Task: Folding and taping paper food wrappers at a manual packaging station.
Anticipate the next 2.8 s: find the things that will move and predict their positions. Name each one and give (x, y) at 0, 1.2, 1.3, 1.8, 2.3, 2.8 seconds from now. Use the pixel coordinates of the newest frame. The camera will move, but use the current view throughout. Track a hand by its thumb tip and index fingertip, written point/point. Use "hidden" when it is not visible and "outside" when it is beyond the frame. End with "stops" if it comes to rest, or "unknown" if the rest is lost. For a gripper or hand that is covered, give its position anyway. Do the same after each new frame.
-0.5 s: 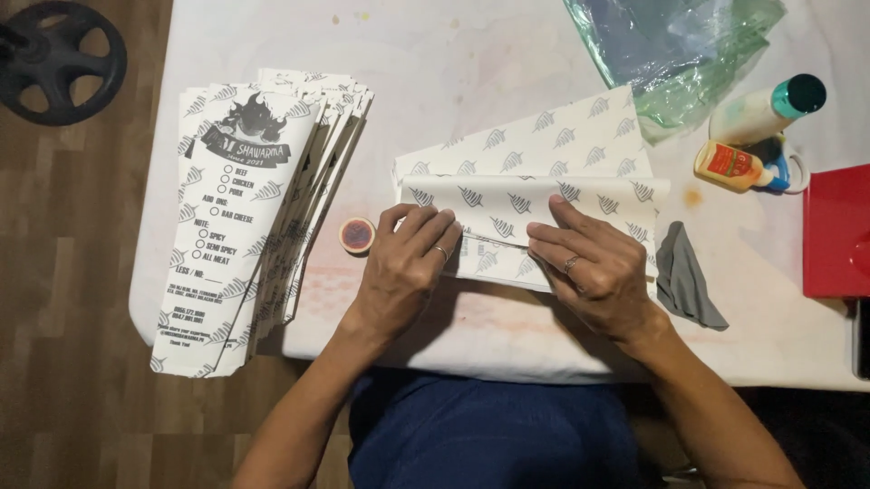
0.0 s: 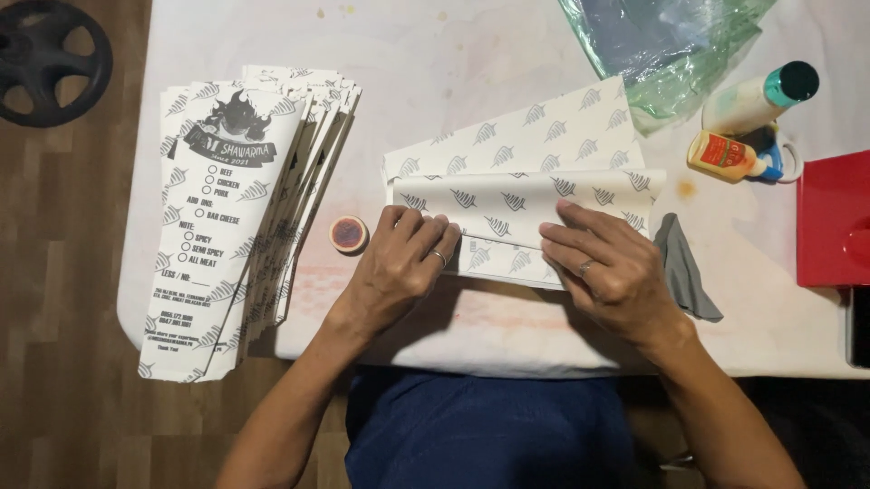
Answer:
left hand: (453, 232)/(456, 228) (475, 232)/(486, 235) (469, 235)/(508, 226) (500, 272)/(496, 273) (525, 285)/(523, 243) (521, 286)/(518, 257)
right hand: (542, 249)/(544, 251) (588, 256)/(594, 254) (589, 257)/(593, 255) (367, 243)/(356, 228) (503, 199)/(489, 196) (410, 203)/(399, 190)

